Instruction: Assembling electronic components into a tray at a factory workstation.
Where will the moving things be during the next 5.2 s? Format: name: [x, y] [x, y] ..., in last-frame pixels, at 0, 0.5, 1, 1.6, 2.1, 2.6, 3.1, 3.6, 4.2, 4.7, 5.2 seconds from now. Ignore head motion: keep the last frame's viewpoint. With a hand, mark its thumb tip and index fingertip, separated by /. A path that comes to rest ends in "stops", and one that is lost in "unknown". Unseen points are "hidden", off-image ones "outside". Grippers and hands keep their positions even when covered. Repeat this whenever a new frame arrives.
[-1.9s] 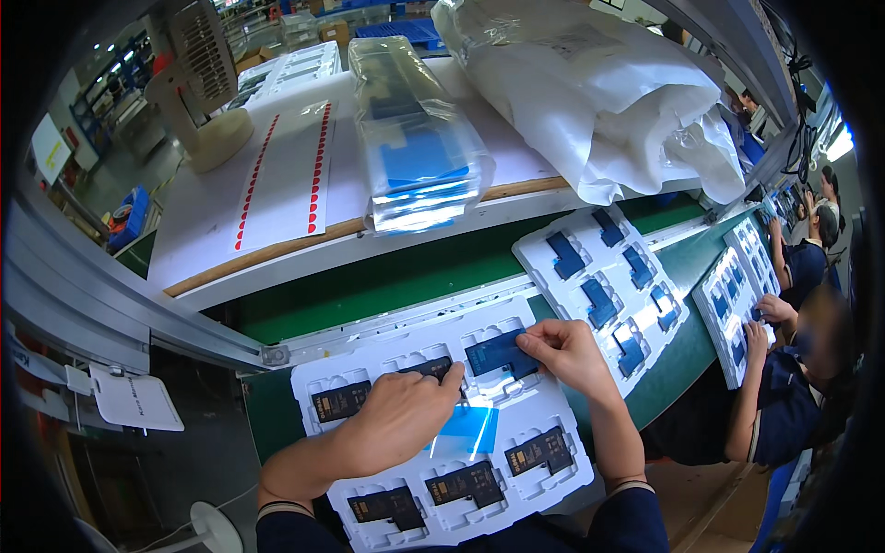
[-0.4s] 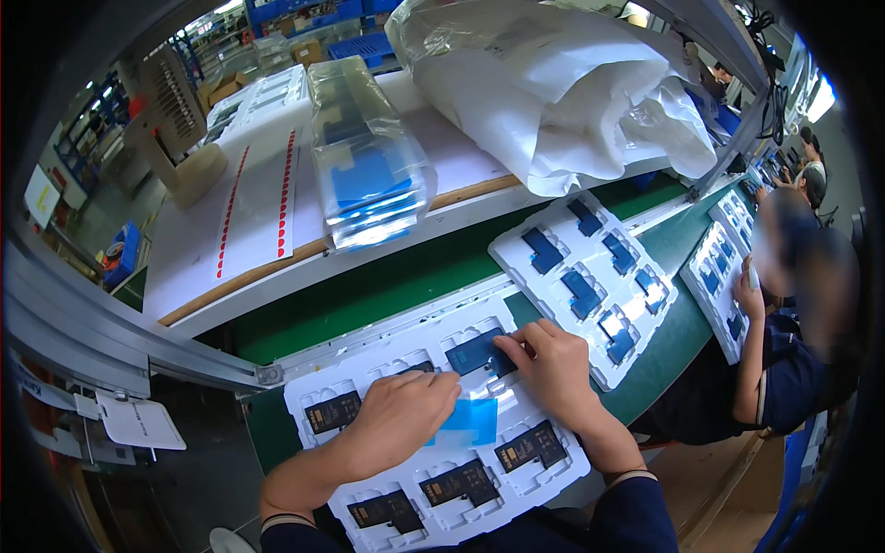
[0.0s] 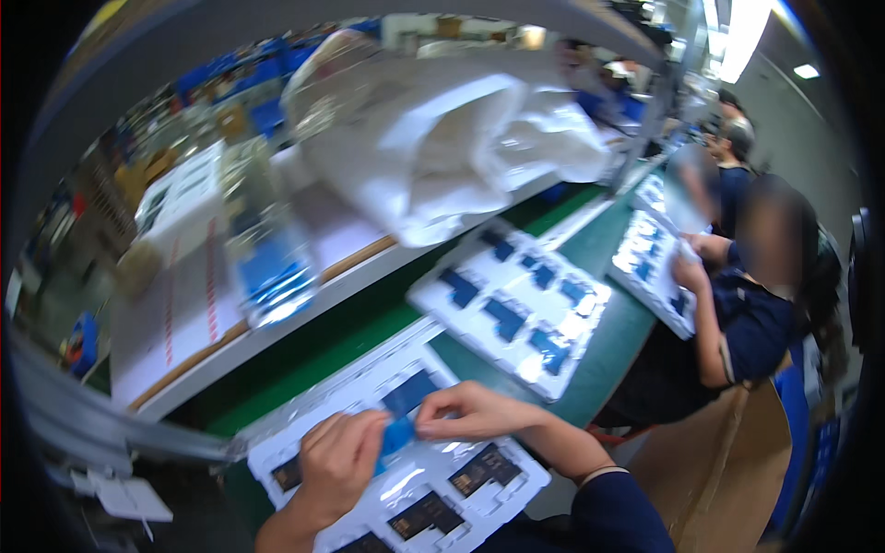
blue protective film piece: [400, 433] [395, 409] [404, 445] [460, 469] [512, 474] [481, 467] [478, 468] [477, 468] [475, 470] [464, 483] [464, 483]
blue protective film piece: [382, 453] [359, 424] hidden hidden [465, 510] [460, 537] [455, 536] [455, 537] [470, 517] [388, 479] [398, 409]
clear plastic backing sheet: [396, 440] [378, 417] [393, 451] [432, 483] [456, 498] [455, 530] [452, 532] [452, 532] [466, 513] [375, 483] [247, 506]
left hand: [379, 426]/[379, 420] [360, 408]/[357, 387] [399, 461]/[374, 455] [420, 505]/[404, 495] [447, 531]/[425, 523] [447, 540]/[433, 531] [445, 532]/[431, 524] [449, 532]/[432, 524] [457, 528]/[447, 519] [386, 487]/[336, 506] [235, 471]/[223, 495]
right hand: [426, 438]/[418, 429] [406, 422]/[423, 416] [419, 449]/[413, 439] [481, 462]/[475, 457] [538, 454]/[533, 453] [503, 452]/[503, 452] [495, 454]/[500, 456] [496, 456]/[496, 451] [494, 467]/[496, 448] [415, 473]/[414, 454] [412, 388]/[419, 390]

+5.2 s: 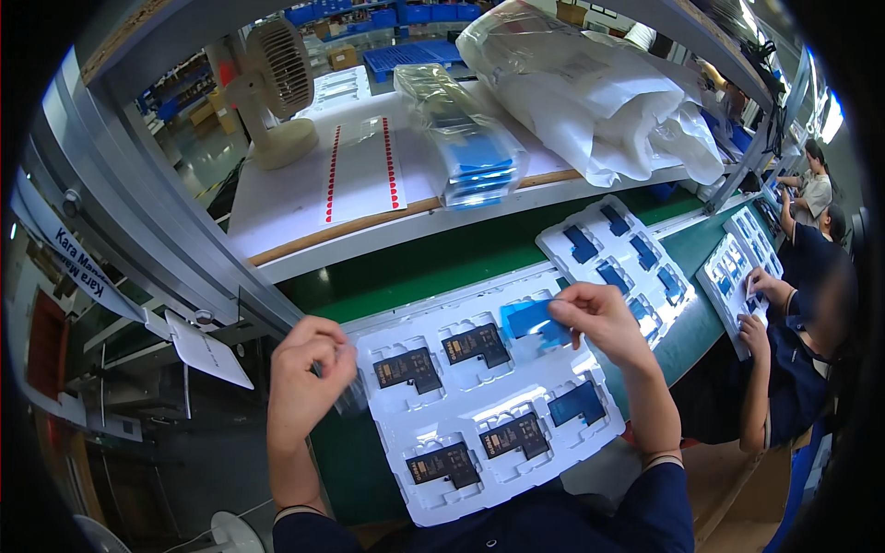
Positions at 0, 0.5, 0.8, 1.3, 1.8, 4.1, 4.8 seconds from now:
blue protective film piece: [535, 322] [476, 345] [475, 345] [473, 344] [471, 344] [481, 347] [481, 347]
left hand: [350, 348]/[326, 370] [436, 374]/[431, 352] [436, 377]/[433, 367] [437, 375]/[432, 366] [435, 376]/[449, 356] [242, 532]/[230, 531] [446, 300]/[465, 286]
right hand: [557, 303]/[556, 310] [494, 333]/[498, 340] [491, 333]/[496, 339] [491, 331]/[494, 339] [488, 333]/[492, 336] [514, 139]/[504, 147] [534, 178]/[523, 199]

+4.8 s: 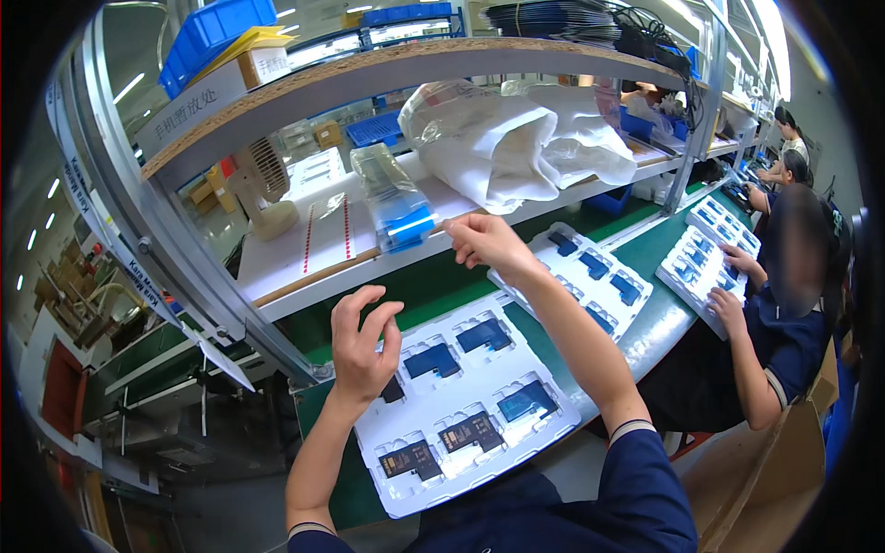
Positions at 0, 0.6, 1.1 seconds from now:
clear sheet of blue films: [409, 224] [420, 228] [556, 295]
left hand: [386, 321]/[393, 306] [411, 268]/[436, 225] [397, 262]/[405, 220]
right hand: [444, 223]/[447, 242] [444, 237]/[434, 244] [635, 303]/[629, 312]

